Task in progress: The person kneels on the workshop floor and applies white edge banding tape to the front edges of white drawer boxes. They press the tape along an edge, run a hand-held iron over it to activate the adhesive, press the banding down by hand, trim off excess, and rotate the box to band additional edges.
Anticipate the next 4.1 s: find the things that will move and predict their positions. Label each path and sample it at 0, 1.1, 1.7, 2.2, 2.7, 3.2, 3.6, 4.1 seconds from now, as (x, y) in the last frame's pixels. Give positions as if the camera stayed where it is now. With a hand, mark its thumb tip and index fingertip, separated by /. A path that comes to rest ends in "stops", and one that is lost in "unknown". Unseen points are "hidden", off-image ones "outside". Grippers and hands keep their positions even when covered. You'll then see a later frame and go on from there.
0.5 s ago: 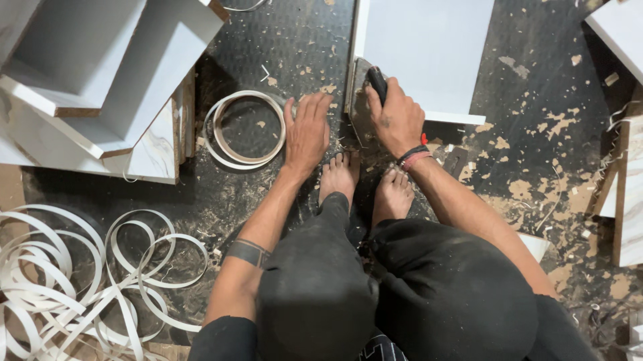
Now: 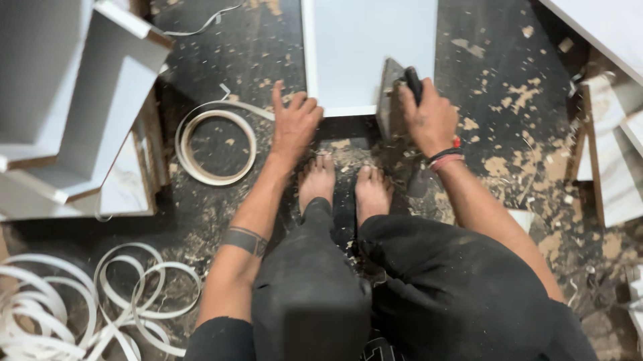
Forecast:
black-handled iron: (399, 102) (484, 201) (505, 221) stops
left hand: (318, 117)/(319, 114) (317, 113)/(318, 112) (325, 122)/(324, 115) (339, 112)/(337, 108) (358, 128)/(351, 87) (326, 117)/(330, 92) (324, 116)/(331, 92) (341, 118)/(350, 97)
right hand: (403, 88)/(419, 92) (479, 167)/(490, 163) (338, 97)/(361, 109) (402, 82)/(414, 98) (395, 84)/(401, 101) (330, 86)/(347, 104) (422, 73)/(425, 94) (361, 132)/(370, 100)

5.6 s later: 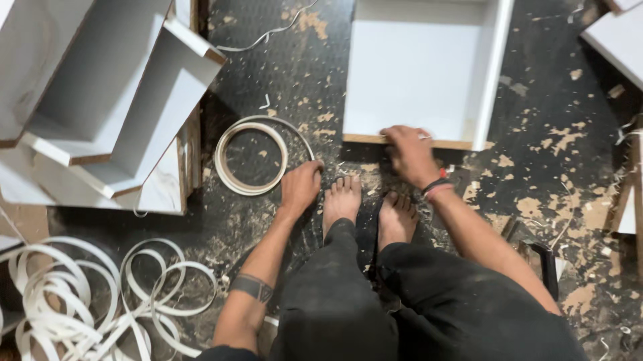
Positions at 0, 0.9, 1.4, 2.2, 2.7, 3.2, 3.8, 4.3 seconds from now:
white drawer box: (424, 68) (416, 82) stops
black-handled iron: (535, 263) (535, 263) (535, 263) (535, 263) (519, 263) (482, 175) (451, 144) (416, 140)
roll of white edge banding tape: (252, 156) (262, 163) (267, 160) (271, 162) (265, 163) (263, 163) stops
left hand: (319, 168)/(323, 160) (363, 143)/(354, 135) (355, 158)/(351, 132) (403, 154)/(416, 145) (405, 153)/(415, 147) (408, 154)/(415, 149) (404, 153)/(411, 147) (372, 146)/(369, 139)
right hand: (392, 150)/(384, 134) (470, 147)/(471, 149) (464, 151)/(469, 151) (462, 153)/(466, 150) (544, 253)/(538, 261) (501, 162)/(503, 169) (463, 129)/(475, 137) (420, 122)/(433, 128)

